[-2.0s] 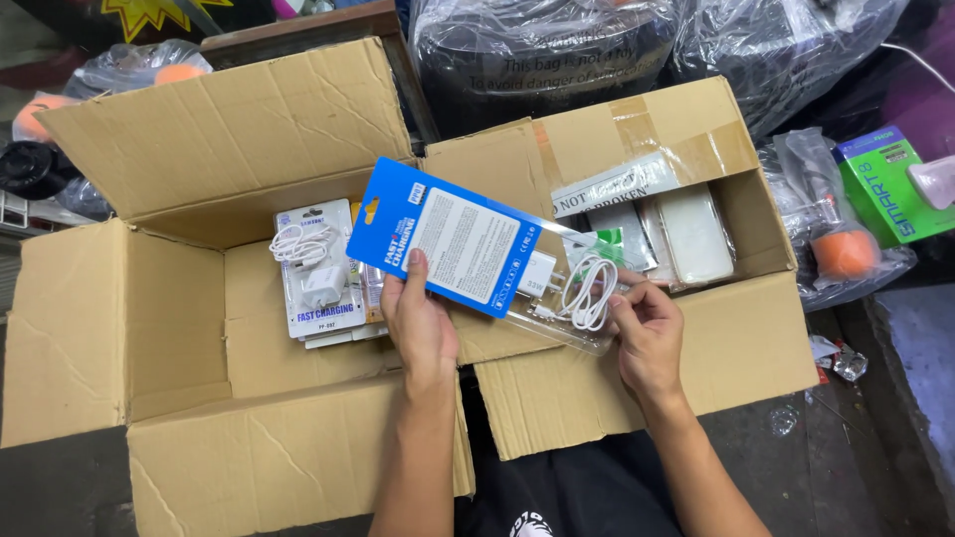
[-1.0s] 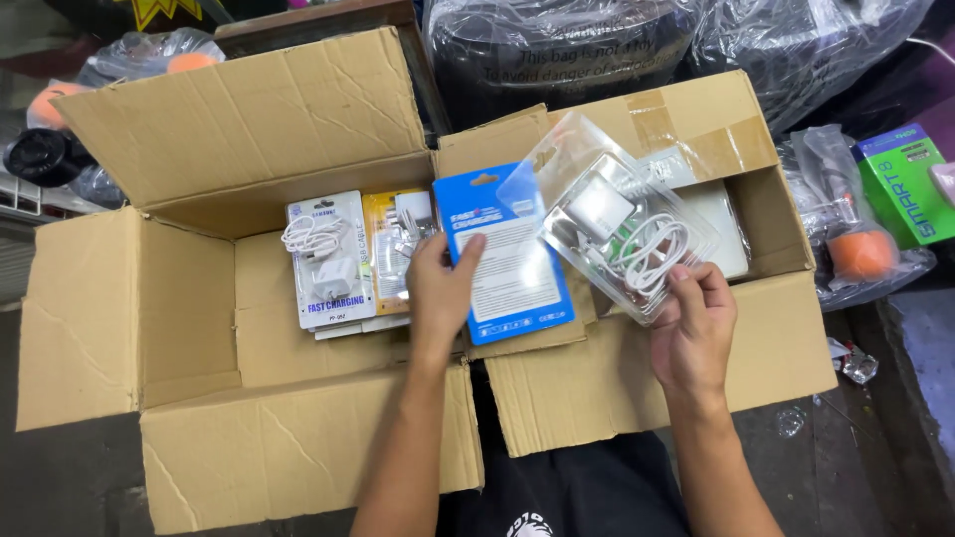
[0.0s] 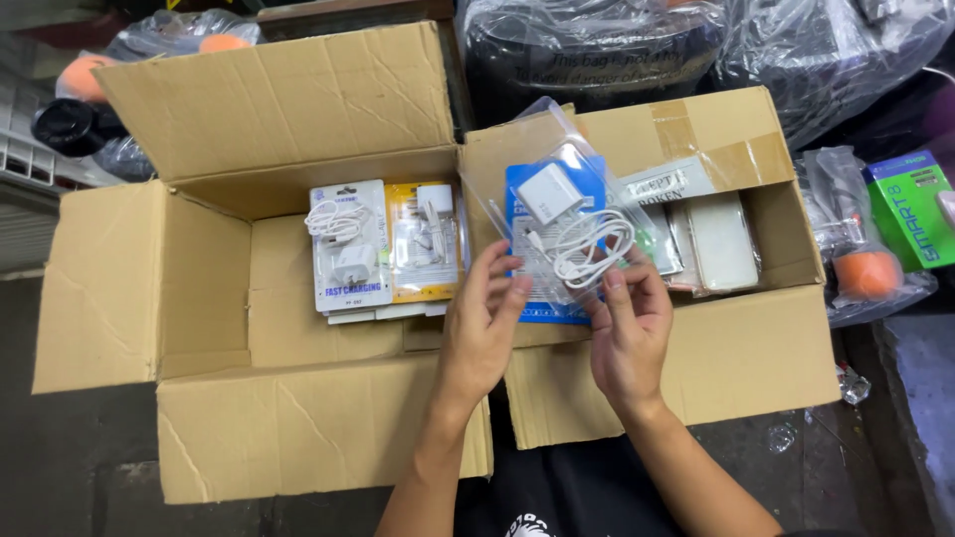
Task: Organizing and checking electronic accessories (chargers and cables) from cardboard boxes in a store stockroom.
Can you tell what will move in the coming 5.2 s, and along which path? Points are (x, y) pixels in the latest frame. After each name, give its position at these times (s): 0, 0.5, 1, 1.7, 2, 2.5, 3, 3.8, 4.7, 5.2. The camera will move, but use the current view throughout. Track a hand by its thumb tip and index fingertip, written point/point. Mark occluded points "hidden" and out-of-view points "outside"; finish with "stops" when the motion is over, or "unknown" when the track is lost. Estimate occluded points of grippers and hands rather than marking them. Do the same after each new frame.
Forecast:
clear plastic blister tray: (555, 212) (410, 235) (398, 257) (394, 262) (395, 263) (400, 257) (398, 251) (398, 252) (400, 253) (404, 266)
white charger adapter: (549, 194) (404, 223) (391, 247) (378, 256) (371, 263) (379, 266) (370, 311) (393, 330) (272, 252) (385, 260)
coiled white USB cable: (591, 248) (437, 278) (400, 299) (391, 310) (391, 313) (400, 305) (402, 286) (409, 306) (278, 198) (392, 261)
left hand: (523, 279)/(504, 246) (388, 290)/(379, 257) (354, 297)/(338, 266) (377, 291)/(356, 232) (374, 295)/(351, 249) (382, 287)/(368, 259) (362, 320)/(359, 273) (391, 330)/(393, 303) (237, 243)/(272, 213) (379, 250)/(380, 264)
right hand: (619, 276)/(615, 285) (492, 287)/(488, 283) (445, 307)/(448, 320) (422, 322)/(430, 331) (427, 321)/(432, 330) (435, 316)/(438, 323) (440, 298)/(446, 307) (447, 299)/(453, 309) stops

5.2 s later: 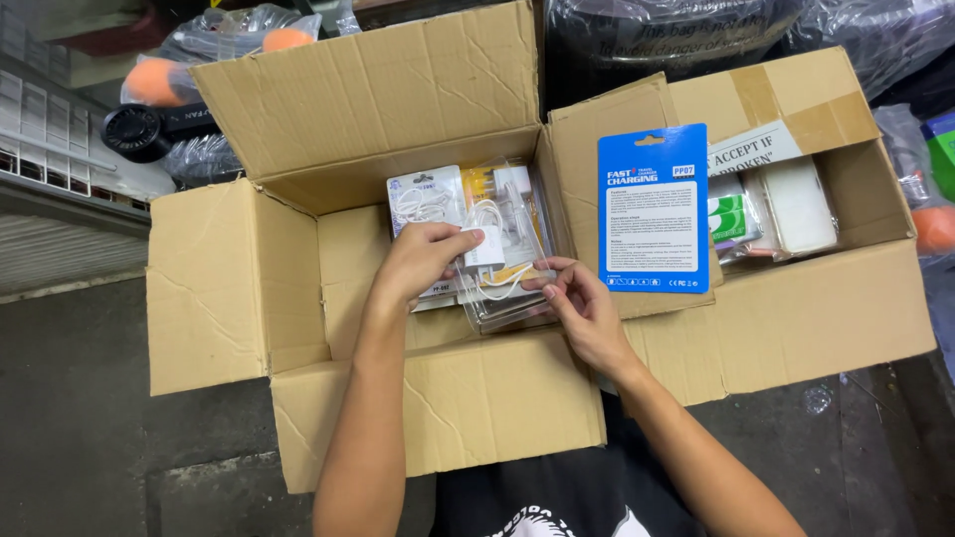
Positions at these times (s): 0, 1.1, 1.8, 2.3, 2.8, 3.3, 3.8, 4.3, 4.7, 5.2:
clear plastic blister tray: (504, 251) (504, 240) (509, 244) (510, 236) (501, 238) (496, 232) (492, 221) (490, 212) (489, 216) (497, 214)
white charger adapter: (483, 246) (521, 281) (519, 283) (523, 277) (508, 282) (497, 272) (493, 249) (500, 251) (492, 256) (492, 253)
coiled white USB cable: (491, 246) (495, 229) (493, 227) (497, 218) (496, 217) (493, 214) (490, 195) (494, 195) (488, 205) (498, 196)
left hand: (480, 235)/(476, 250) (465, 272)/(461, 255) (482, 297)/(487, 274) (487, 283)/(485, 272) (477, 238)/(475, 226) (442, 241)/(437, 241) (461, 245)/(450, 232) (468, 248)/(451, 233) (472, 245)/(454, 241) (468, 241)/(460, 224)
right hand: (550, 286)/(556, 296) (565, 275)/(562, 283) (562, 271)/(562, 281) (562, 271)/(565, 280) (557, 271)/(560, 283) (547, 273)/(543, 280) (533, 255)/(539, 256) (525, 276)/(549, 247) (525, 264)/(538, 270) (533, 257)/(538, 270)

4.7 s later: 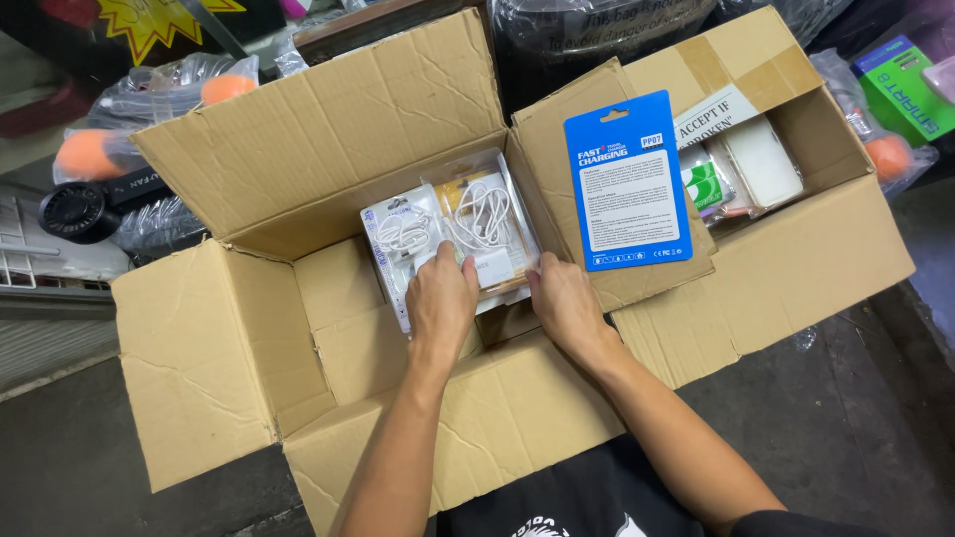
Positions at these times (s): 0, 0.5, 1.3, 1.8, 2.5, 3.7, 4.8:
blue fast-charging backing card: (628, 182) (628, 182) (628, 182) (628, 182) (588, 198) (492, 226) (498, 227)
clear plastic blister tray: (483, 227) (492, 224) (648, 180) (653, 171) (584, 201) (493, 221) (498, 226)
white charger adapter: (494, 267) (495, 264) (643, 219) (648, 220) (592, 250) (505, 254) (508, 268)
coiled white USB cable: (480, 216) (490, 206) (630, 155) (632, 162) (564, 190) (485, 203) (488, 217)
left hand: (472, 260)/(452, 259) (468, 257)/(456, 241) (600, 253)/(588, 222) (610, 242)/(582, 217) (566, 244)/(554, 237) (478, 245)/(455, 252) (506, 286)/(489, 251)
right hand: (529, 268)/(542, 272) (536, 260)/(543, 272) (682, 224)/(687, 234) (684, 226)/(687, 222) (634, 246)/(643, 217) (526, 284)/(532, 230) (536, 279)/(530, 251)

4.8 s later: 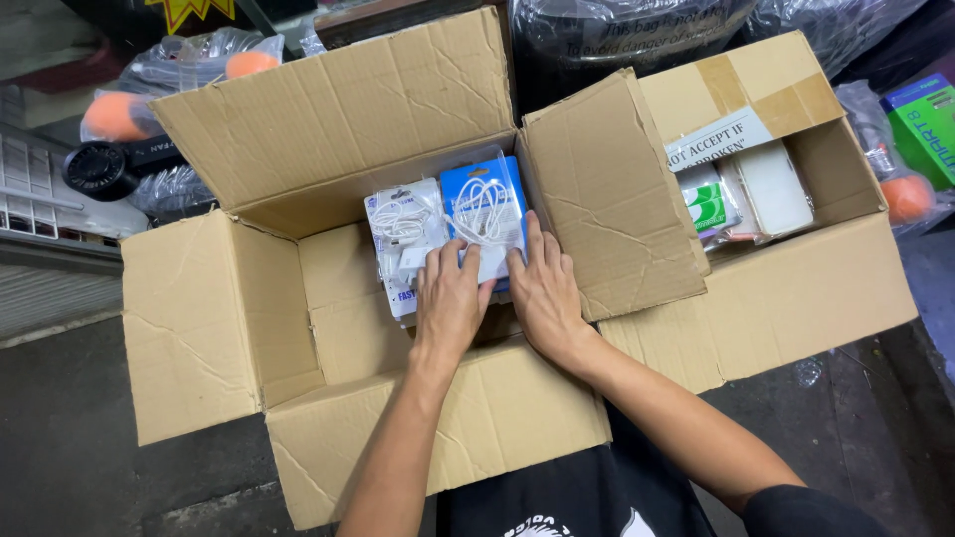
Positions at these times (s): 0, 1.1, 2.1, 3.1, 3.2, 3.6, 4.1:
blue fast-charging backing card: (486, 221) (490, 222) (490, 220) (569, 215) (569, 215) (569, 215) hidden
clear plastic blister tray: (485, 219) (490, 217) (490, 216) (569, 213) (569, 213) (569, 213) hidden
white charger adapter: (491, 263) (451, 180) hidden (542, 183) (542, 183) hidden hidden
taped cardboard box with warning label: (706, 218) (706, 218) (706, 218) (754, 217) (760, 215) (800, 214) (800, 229)
left hand: (490, 281)/(477, 244) (456, 193)/(430, 171) (472, 211)/(461, 178) (697, 263)/(650, 212) (699, 266)/(641, 215) (625, 283)/(578, 237) (578, 301)/(525, 265)
right hand: (522, 277)/(518, 249) (506, 282)/(521, 257) (530, 253)/(540, 209) (710, 227)/(672, 233) (705, 241)/(661, 234) (649, 320)/(617, 276) (639, 245)/(638, 183)

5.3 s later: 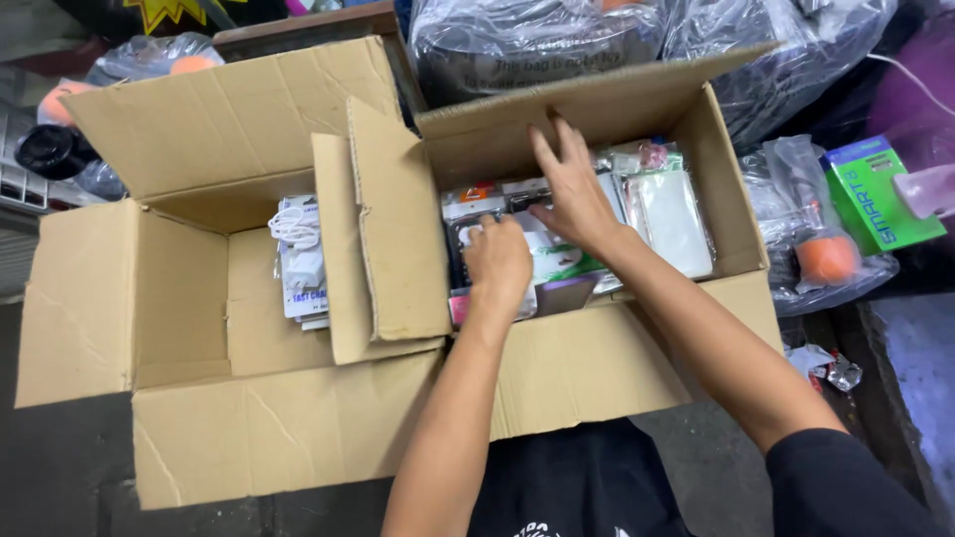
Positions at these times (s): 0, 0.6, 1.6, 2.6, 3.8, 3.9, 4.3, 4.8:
blue TECNO charger pack: hidden (475, 207) (476, 240) (485, 243) (507, 237) (501, 232) (541, 204) (553, 234)
phone case pack with pink header: (475, 307) (508, 309) (516, 313) (512, 321) hidden hidden (487, 312) (487, 312)
phone case pack with green header: (564, 264) (564, 264) (565, 289) (563, 299) (580, 242) stops
left hand: (513, 242)/(511, 235) (510, 234)/(485, 210) (512, 306)/(501, 282) (501, 311)/(493, 289) (442, 312)/(431, 279) (437, 318)/(415, 282) (354, 324)/(303, 303) (466, 330)/(430, 286)
right hand: (532, 209)/(533, 126) (540, 193)/(530, 132) (502, 264)/(511, 245) (500, 246)/(509, 247) (534, 326)/(528, 278) (530, 315)/(526, 269) (563, 280)/(561, 241) (594, 275)/(583, 254)

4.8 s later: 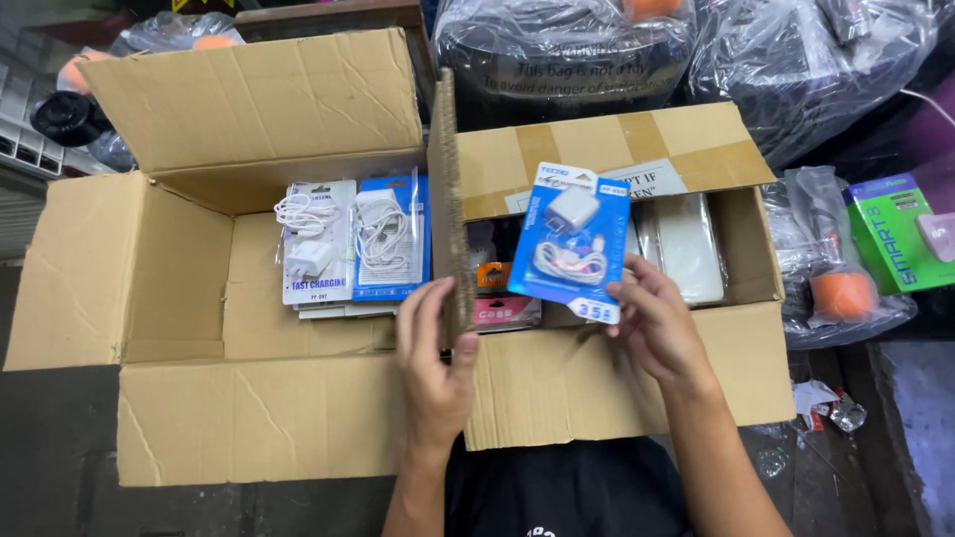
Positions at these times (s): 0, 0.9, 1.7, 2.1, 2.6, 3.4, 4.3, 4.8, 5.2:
blue TECNO charger pack: (571, 242) (517, 243) (484, 236) (477, 222) (482, 210) (553, 217) (494, 202) (519, 229) (518, 234)
left hand: (474, 329)/(441, 281) (480, 311)/(448, 254) (456, 289)/(429, 248) (445, 278)/(440, 262) (440, 264)/(452, 245) (510, 294)/(456, 224) (470, 262)/(466, 224) (493, 294)/(484, 240) (502, 281)/(503, 242)
right hand: (609, 287)/(599, 265) (553, 289)/(546, 253) (547, 283)/(546, 267) (543, 269)/(544, 262) (555, 265)/(556, 258) (592, 243)/(581, 244) (500, 274)/(523, 206) (576, 210)/(501, 212) (572, 218)/(497, 211)

